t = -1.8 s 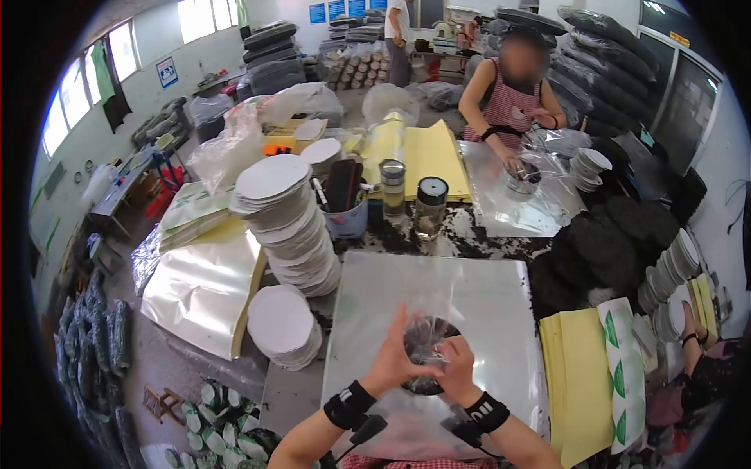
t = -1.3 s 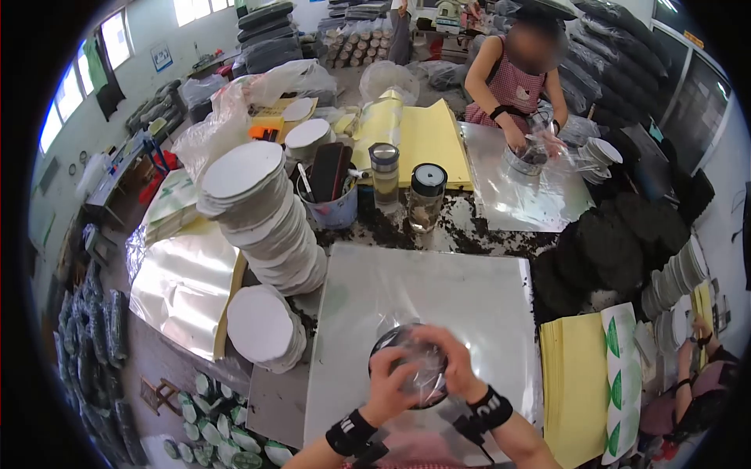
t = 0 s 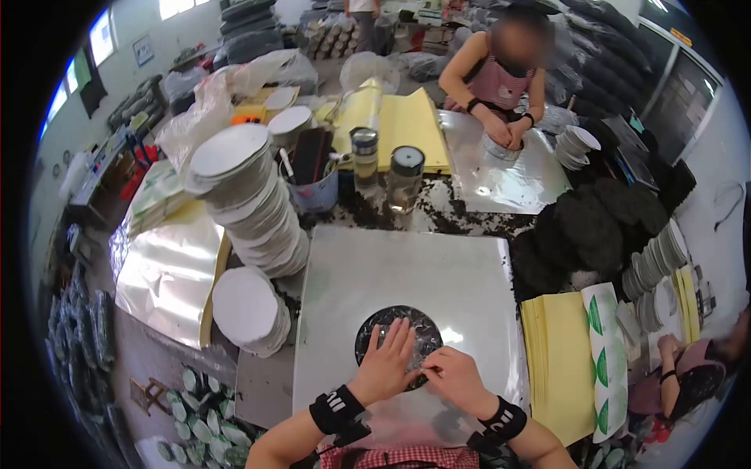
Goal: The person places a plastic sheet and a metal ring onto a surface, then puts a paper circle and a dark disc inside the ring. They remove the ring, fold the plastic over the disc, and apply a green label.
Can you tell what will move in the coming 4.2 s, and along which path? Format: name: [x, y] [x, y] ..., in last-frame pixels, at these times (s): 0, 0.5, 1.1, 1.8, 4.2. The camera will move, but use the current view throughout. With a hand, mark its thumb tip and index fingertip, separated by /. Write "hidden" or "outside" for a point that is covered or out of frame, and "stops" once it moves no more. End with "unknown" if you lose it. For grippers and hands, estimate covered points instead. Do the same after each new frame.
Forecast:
metal ring: [398, 347] [398, 347] [398, 347] [398, 347] [403, 409]
round green label: [609, 405] [612, 395] [638, 420] [443, 341] hidden
left hand: [417, 369]/[409, 328] [427, 373]/[412, 327] [425, 374]/[416, 331] [418, 363]/[410, 327] [332, 439]/[328, 432]
right hand: [428, 371]/[430, 368] [594, 422]/[606, 409] [621, 420]/[625, 417] [445, 360]/[449, 328] [429, 438]/[431, 404]

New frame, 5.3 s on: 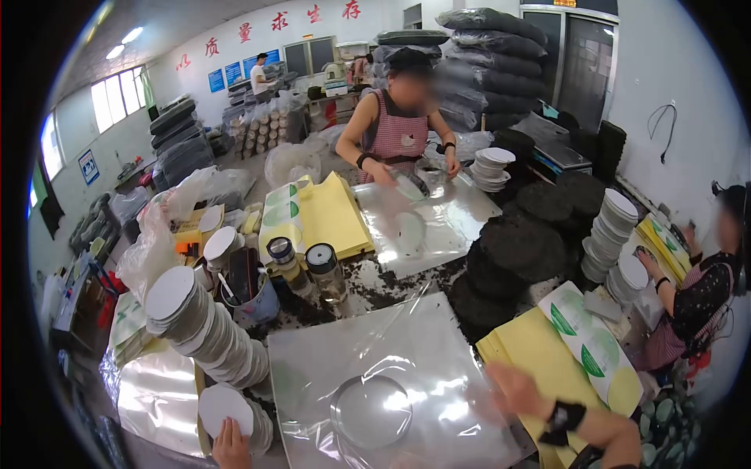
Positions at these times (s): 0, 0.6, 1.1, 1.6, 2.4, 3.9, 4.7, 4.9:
dark disc: [524, 250] [513, 262] [360, 405] [361, 409] [368, 413] [360, 409] [368, 419] [370, 416]
clear plastic sheet: [381, 393] [381, 393] [381, 393] [369, 400] [371, 422] [361, 409] [377, 415] [373, 412]
left hand: [246, 437]/[235, 422] [248, 441]/[244, 439] [374, 467]/[381, 457] [363, 429]/[346, 390] outside [368, 425]/[339, 399] [391, 432]/[373, 403] [392, 428]/[374, 400]
right hand: [491, 394]/[489, 370] [507, 301]/[507, 283] [407, 436]/[388, 423] [385, 406]/[373, 384] [389, 431]/[385, 401] [371, 397]/[353, 397] [389, 427]/[389, 424] [393, 417]/[393, 414]

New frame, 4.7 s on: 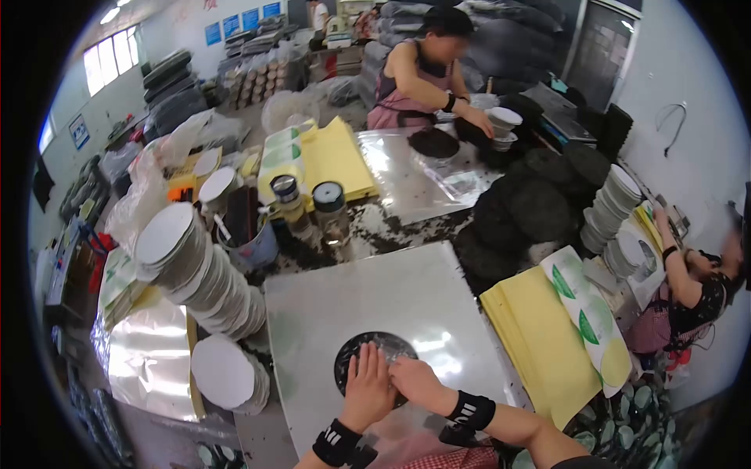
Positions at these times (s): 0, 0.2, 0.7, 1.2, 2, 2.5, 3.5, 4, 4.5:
metal ring: [375, 371] [375, 371] [375, 371] [375, 371] [375, 371] [416, 404] [374, 398] [378, 365] [378, 365]
dark disc: [375, 369] [374, 366] [377, 365] [376, 367] [375, 370] [349, 393] hidden hidden hidden
clear plastic sheet: [380, 366] [380, 363] [383, 365] [382, 366] [374, 369] [348, 394] hidden hidden hidden
clear plastic sheet: hidden hidden hidden hidden hidden hidden [373, 379] [389, 345] [389, 345]
round green label: [594, 321] [594, 321] [594, 318] [516, 316] [369, 368] [347, 392] hidden hidden hidden
left hand: [395, 385]/[378, 353] [397, 381]/[379, 350] [396, 381]/[378, 348] [405, 380]/[380, 347] [340, 391]/[329, 370] [383, 423]/[373, 400] [337, 464]/[332, 461] unknown
right hand: [393, 380]/[394, 376] [398, 369]/[398, 365] [584, 340]/[588, 331] [483, 348]/[493, 322] [363, 401]/[341, 367] [377, 402]/[370, 378] [402, 435]/[395, 410] unknown

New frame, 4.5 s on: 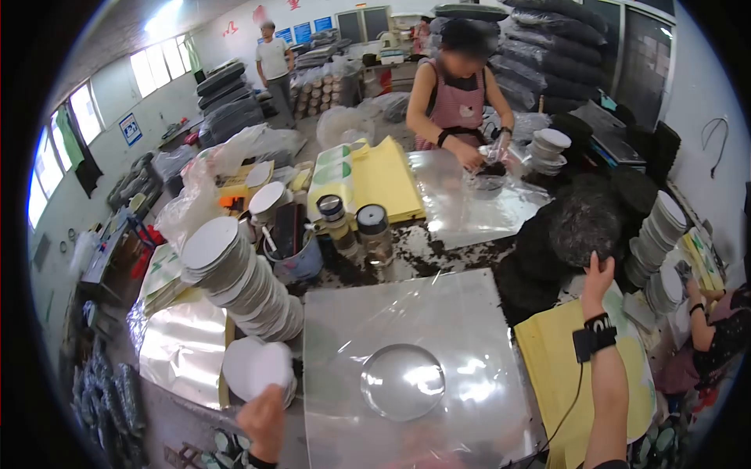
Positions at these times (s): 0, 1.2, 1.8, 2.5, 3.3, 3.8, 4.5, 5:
dark disc: [586, 225] [400, 380] [399, 382] [395, 384] [394, 381] [405, 396] [405, 387] [402, 389]
clear plastic sheet: [407, 375] [397, 376] [396, 387] [399, 366] [383, 360] [410, 389] [412, 385] [406, 390]
round green label: [607, 313] [607, 313] [607, 313] [607, 313] [607, 313] [607, 313] [607, 313] [576, 325]
left hand: [283, 401]/[283, 398] [395, 403]/[393, 364] [386, 452]/[381, 433] [398, 401]/[388, 390] [400, 396]/[381, 381] [398, 406]/[399, 391] [421, 408]/[412, 375] [423, 406]/[414, 375]
right hand: [592, 255]/[592, 259] [411, 382]/[408, 357] [408, 404]/[398, 369] [431, 389]/[448, 356] [398, 384]/[389, 376] [418, 385]/[418, 382] [522, 358]/[522, 354] [562, 353]/[563, 351]

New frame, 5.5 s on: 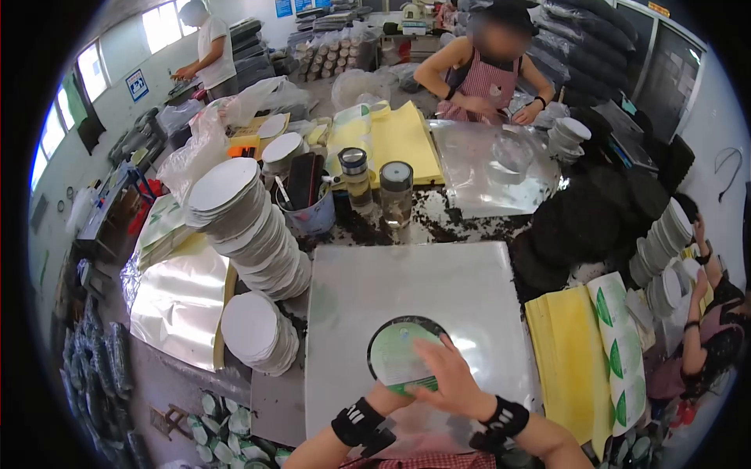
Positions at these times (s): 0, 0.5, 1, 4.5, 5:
metal ring: [411, 355] [411, 355] [406, 407] [410, 351] [410, 351]
dark disc: [411, 355] [414, 357] [294, 443] hidden hidden
clear plastic sheet: [411, 355] [414, 357] [294, 443] hidden hidden
white paper circle: [250, 325] [250, 325] [250, 325] [322, 329] [421, 339]
round green label: [406, 355] [409, 355] [294, 441] hidden hidden
left hand: [429, 383]/[432, 361] [379, 368]/[376, 347] [365, 419]/[361, 399] [310, 368]/[304, 359] [412, 375]/[423, 365]
right hand: [418, 375]/[421, 346] [389, 380]/[384, 342] [390, 407]/[385, 386] [562, 262]/[563, 252] [560, 320]/[557, 310]

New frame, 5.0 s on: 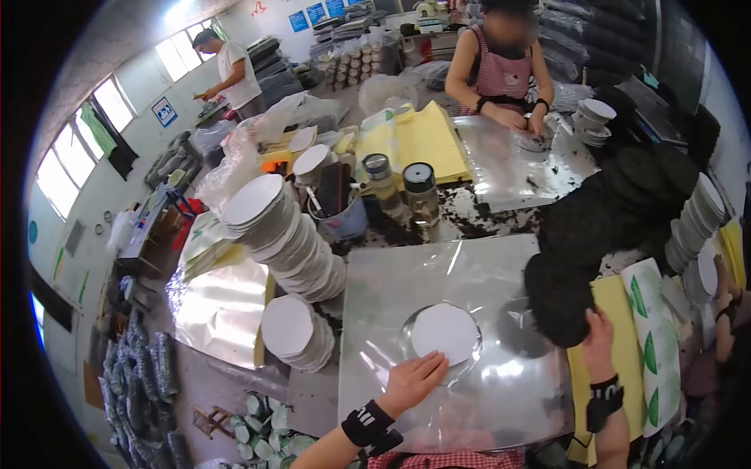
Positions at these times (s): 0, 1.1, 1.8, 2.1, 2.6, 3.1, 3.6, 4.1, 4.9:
dark disc: [559, 298] [443, 344] [441, 345] [433, 347] [436, 345] [435, 351] [433, 349] [438, 355] [438, 352]
left hand: [435, 370]/[446, 360] [429, 360]/[431, 324] outside/[421, 460] [444, 394]/[432, 358] [435, 365]/[423, 349] [446, 360]/[435, 335] [441, 353]/[436, 349] [448, 372]/[446, 337] [445, 370]/[442, 339]
right hand: [590, 312]/[587, 302] [447, 337]/[447, 324] [441, 371]/[430, 329] [459, 353]/[459, 327] [465, 368]/[502, 319] [452, 357]/[445, 335] [463, 324]/[459, 325] [452, 368]/[450, 362] [649, 418]/[654, 413]

